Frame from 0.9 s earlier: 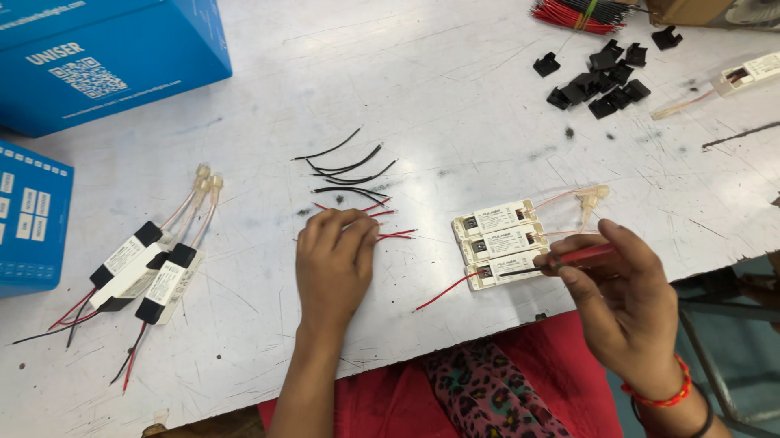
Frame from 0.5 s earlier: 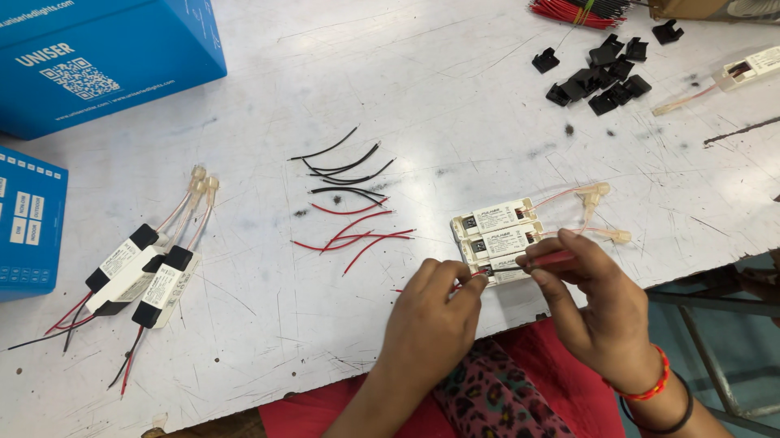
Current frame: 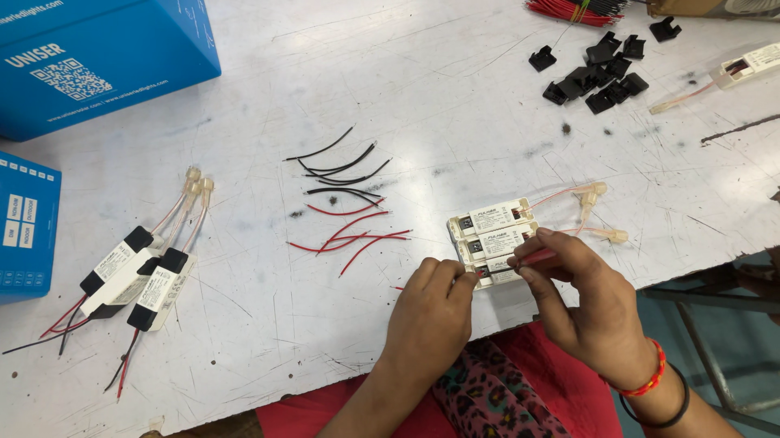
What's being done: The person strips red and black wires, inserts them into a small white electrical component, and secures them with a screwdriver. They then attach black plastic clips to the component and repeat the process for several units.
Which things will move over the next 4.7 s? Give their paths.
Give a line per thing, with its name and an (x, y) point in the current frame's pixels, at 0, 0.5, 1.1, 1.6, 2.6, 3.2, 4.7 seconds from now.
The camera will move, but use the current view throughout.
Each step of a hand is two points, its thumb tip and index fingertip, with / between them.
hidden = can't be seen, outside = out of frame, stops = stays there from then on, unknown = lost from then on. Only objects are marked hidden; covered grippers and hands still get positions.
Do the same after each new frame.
red-handled screwdriver: (531, 259) (532, 259) (532, 260) (548, 256) (559, 219) (519, 227) hidden
short red wire: hidden hidden hidden (471, 287) (456, 306) stops
short black wires: (341, 190) (341, 190) (341, 190) (341, 190) (347, 181) (445, 257) (391, 308)
left hand: (464, 293)/(472, 273) (469, 296)/(475, 272) (466, 294)/(476, 270) (455, 290)/(457, 282) (365, 188)/(368, 182) (451, 247)/(445, 247) (356, 264)/(371, 274)
right hand: (529, 275)/(542, 228) (531, 274)/(548, 227) (529, 272)/(542, 228) (553, 268)/(571, 218) (557, 236)/(586, 185) (524, 238)/(536, 191) (543, 370)/(534, 373)

